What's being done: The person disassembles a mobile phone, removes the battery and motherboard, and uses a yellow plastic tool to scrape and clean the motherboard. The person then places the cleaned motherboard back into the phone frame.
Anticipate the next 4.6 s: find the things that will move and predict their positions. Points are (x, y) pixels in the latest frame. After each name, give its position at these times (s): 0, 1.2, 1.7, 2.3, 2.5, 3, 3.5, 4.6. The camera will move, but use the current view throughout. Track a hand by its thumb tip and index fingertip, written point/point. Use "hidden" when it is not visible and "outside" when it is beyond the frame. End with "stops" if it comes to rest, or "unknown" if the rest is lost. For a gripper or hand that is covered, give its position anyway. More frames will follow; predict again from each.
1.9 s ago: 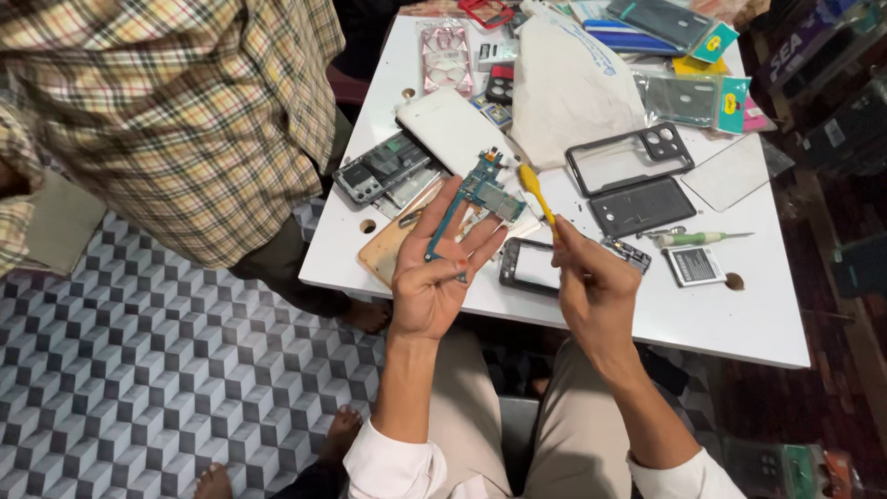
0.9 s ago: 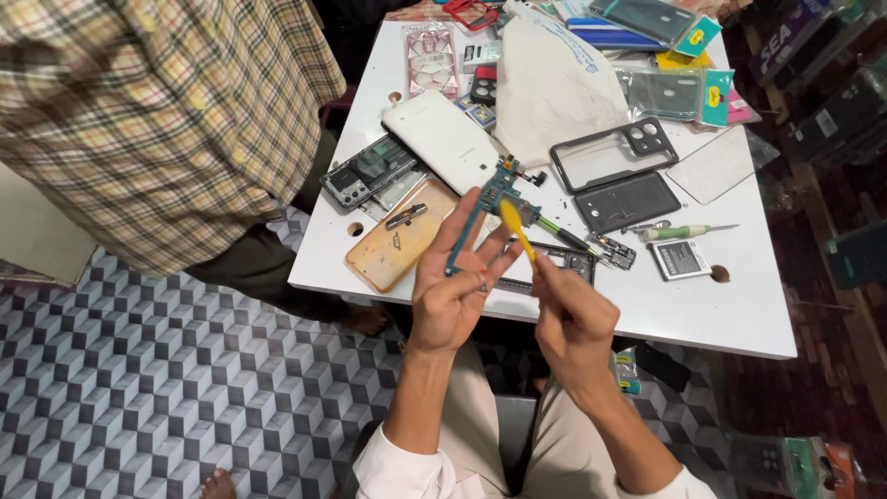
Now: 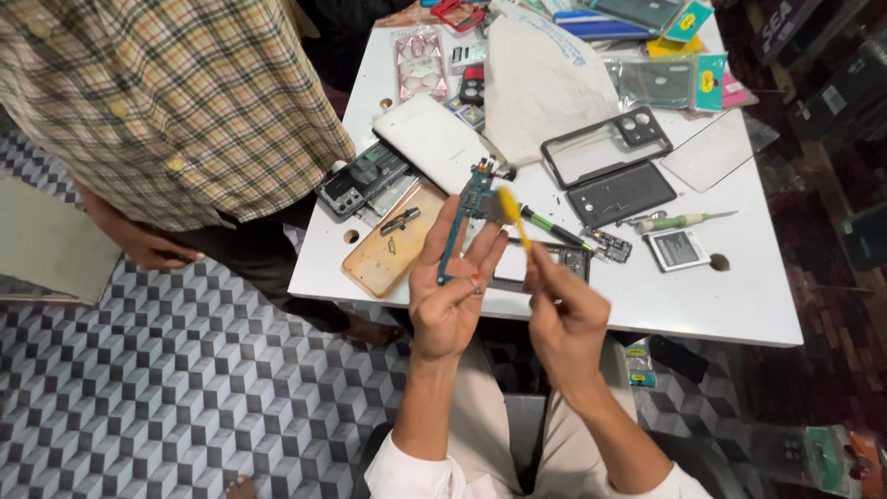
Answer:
yellow and purple toothbrush: (527, 245) (564, 213) (508, 275) (490, 286) (482, 290) (460, 296) (455, 283) (474, 284)
blue-green phone motherboard: (475, 201) (490, 230) (473, 260) (474, 269) (473, 273) (444, 272) (452, 259) (449, 277)
left hand: (473, 286)/(454, 198) (471, 256)/(465, 231) (419, 178)/(466, 160) (435, 223)/(471, 174) (428, 228)/(467, 185) (402, 214)/(471, 194) (370, 248)/(482, 205) (362, 229)/(457, 232)
right hand: (533, 283)/(532, 250) (520, 243)/(532, 212) (509, 278)/(500, 255) (473, 304)/(480, 263) (484, 297)/(467, 255) (459, 306)/(444, 259) (457, 283)/(454, 267) (506, 314)/(481, 280)

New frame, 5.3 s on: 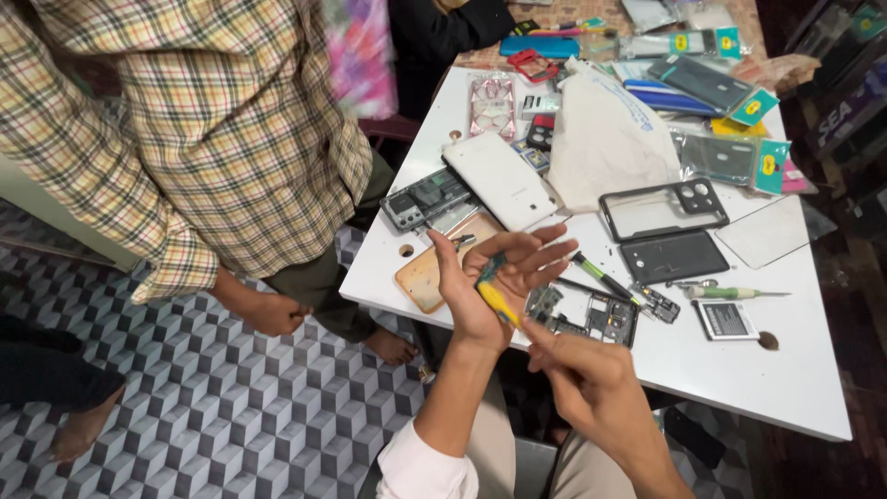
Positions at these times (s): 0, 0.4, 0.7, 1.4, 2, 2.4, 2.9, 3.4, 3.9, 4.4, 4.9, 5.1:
yellow and purple toothbrush: (517, 322) (525, 311) (529, 330) (525, 335) (534, 350) (596, 347) (564, 335) (554, 325) (547, 328) (556, 333) stops
blue-green phone motherboard: (534, 305) (548, 299) (538, 306) (540, 306) (545, 319) (548, 327) (517, 312) (508, 311) (513, 314) (514, 320) (521, 318) (522, 323)
left hand: (428, 232)/(538, 239) (433, 232)/(549, 240) (423, 223)/(531, 238) (411, 234)/(507, 243) (383, 252)/(454, 297) (392, 259)/(440, 306) (450, 262)/(507, 291) (441, 255)/(519, 264) (449, 259)/(519, 279) (442, 265)/(514, 289) (451, 263)/(524, 297) (454, 265)/(532, 296)
right hand: (550, 355)/(524, 312) (554, 355)/(533, 312) (556, 367)/(537, 326) (555, 376)/(537, 334) (551, 385)/(540, 347) (559, 353)/(577, 308) (547, 333)/(570, 310) (566, 347)/(556, 355) (554, 346)/(546, 368) (565, 353)/(554, 367) stops

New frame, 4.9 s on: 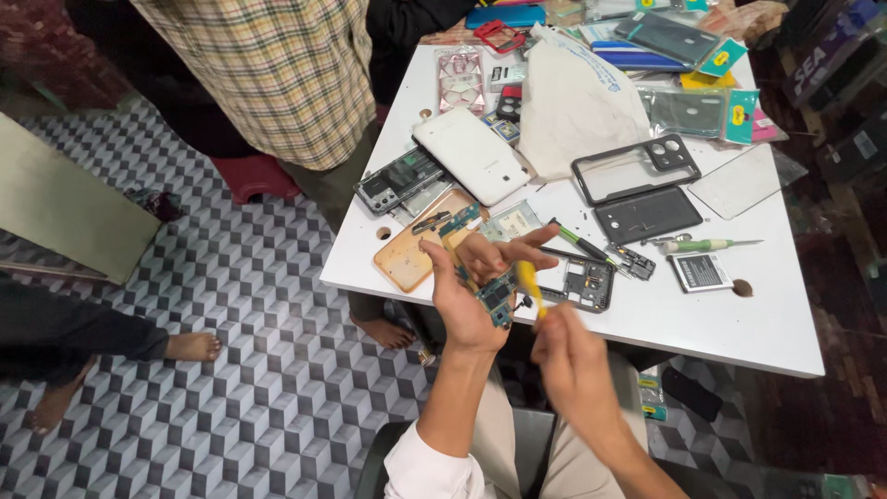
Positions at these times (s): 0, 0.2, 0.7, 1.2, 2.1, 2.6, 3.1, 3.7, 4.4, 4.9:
yellow and purple toothbrush: (541, 306) (541, 308) (524, 342) (526, 341) (534, 317) (519, 347) (571, 283) (701, 248) (754, 237) (754, 237)
blue-green phone motherboard: (496, 294) (497, 299) (504, 283) (502, 283) (505, 290) (487, 268) (518, 258) (494, 232) (587, 276) (577, 278)
left hand: (422, 245)/(497, 273) (426, 247)/(505, 271) (429, 237)/(487, 273) (426, 229)/(472, 274) (430, 230)/(482, 278) (421, 211)/(474, 268) (448, 191)/(491, 245) (488, 220)/(482, 215) (516, 251)/(525, 236) (512, 280)/(507, 255)
right hand: (550, 324)/(540, 345) (549, 328)/(538, 343) (544, 344)/(536, 358) (543, 356)/(536, 373) (546, 329)/(540, 348) (530, 345)/(527, 363) (586, 288)/(576, 301) (676, 249)/(683, 213) (607, 287)/(597, 266) (597, 303)/(590, 285)

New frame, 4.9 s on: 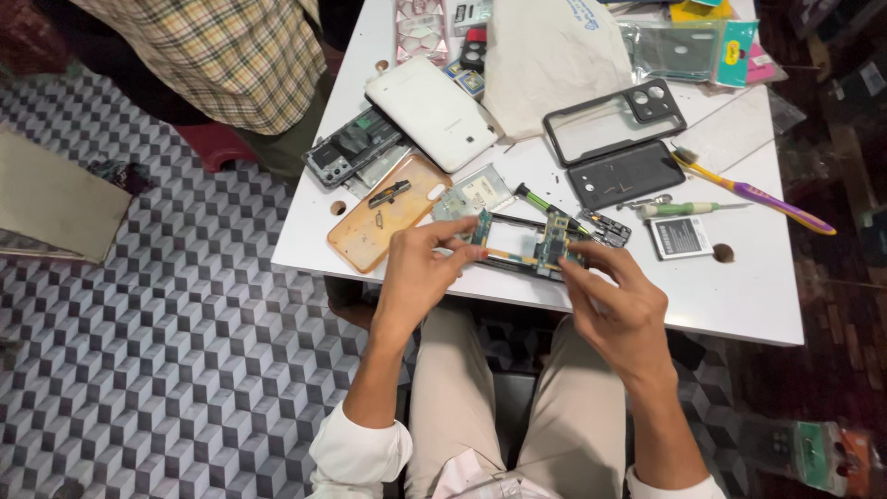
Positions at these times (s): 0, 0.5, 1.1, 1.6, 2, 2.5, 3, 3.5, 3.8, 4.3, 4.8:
yellow and purple toothbrush: (751, 191) (751, 191) (751, 191) (751, 191) (751, 191) (751, 191) (751, 191) (751, 191) (751, 191) (741, 181) (586, 367)
blue-green phone motherboard: (552, 245) (536, 251) (535, 246) (535, 258) stops
tiny dark phone component: hidden hidden hidden hidden hidden hidden (453, 238) (453, 241) (419, 228) (525, 344) (530, 321)
left hand: (480, 252)/(475, 224) (470, 257)/(462, 228) (466, 249)/(463, 229) (480, 282)/(471, 249) (478, 297)/(470, 276) (439, 257)/(437, 233) (364, 203)/(382, 188) (448, 249)/(448, 238) (419, 248)/(419, 233) (515, 352)/(530, 338) (539, 332)/(542, 313)
right hand: (570, 274)/(562, 256) (575, 299)/(544, 268) (572, 300)/(542, 265) (552, 290)/(550, 270) (552, 276)/(556, 277) (572, 273)/(572, 276) (576, 277)/(574, 278) (571, 279)/(569, 280) (631, 283)/(637, 269) (751, 196)/(745, 166) (621, 386)/(594, 341)

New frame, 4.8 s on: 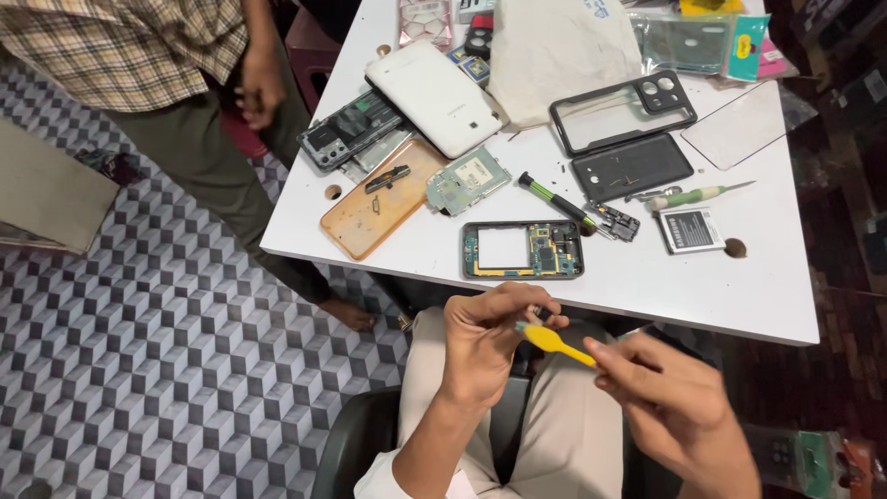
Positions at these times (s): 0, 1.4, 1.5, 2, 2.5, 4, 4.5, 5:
yellow and purple toothbrush: (589, 360) (609, 353) (604, 362) (584, 389) (771, 235) (751, 212) stops
black phone frame: (523, 251) (523, 251) (523, 251) (523, 251) (523, 251) (541, 251) (529, 252) (529, 252)
tiny dark phone component: (534, 312) (550, 309) (547, 314) (530, 349) hidden (599, 242) (566, 251) (552, 243)
left hand: (543, 322)/(547, 302) (546, 321)/(554, 301) (537, 326)/(539, 316) (541, 356)/(537, 340) (519, 348)/(525, 336) (551, 280)/(555, 215) (540, 280)/(547, 213) (540, 281)/(538, 218)
right hand: (625, 380)/(599, 332) (611, 372)/(612, 331) (603, 380)/(605, 340) (591, 409)/(588, 371) (775, 245)/(793, 223) (611, 262)/(601, 231) (595, 264)/(569, 249) (572, 245)/(551, 234)

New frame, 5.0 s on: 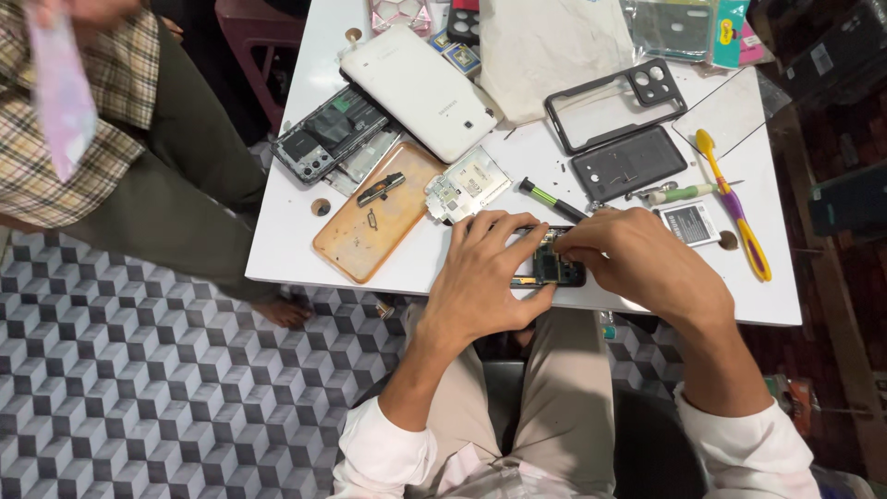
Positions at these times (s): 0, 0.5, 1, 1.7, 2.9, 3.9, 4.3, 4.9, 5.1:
left hand: (548, 290)/(543, 228) (546, 285)/(553, 245) (548, 282)/(553, 256) (547, 281)/(557, 238) (545, 285)/(560, 251) (544, 281)/(557, 246) (555, 291)/(559, 246) (555, 306)/(549, 266) (535, 303)/(501, 255)
right hand: (577, 253)/(556, 243) (568, 255)/(567, 233) (586, 254)/(588, 242) (592, 267)/(585, 255) (590, 270)/(575, 255) (591, 274)/(576, 255) (589, 260)/(598, 232) (578, 294)/(570, 262) (585, 290)/(572, 269)

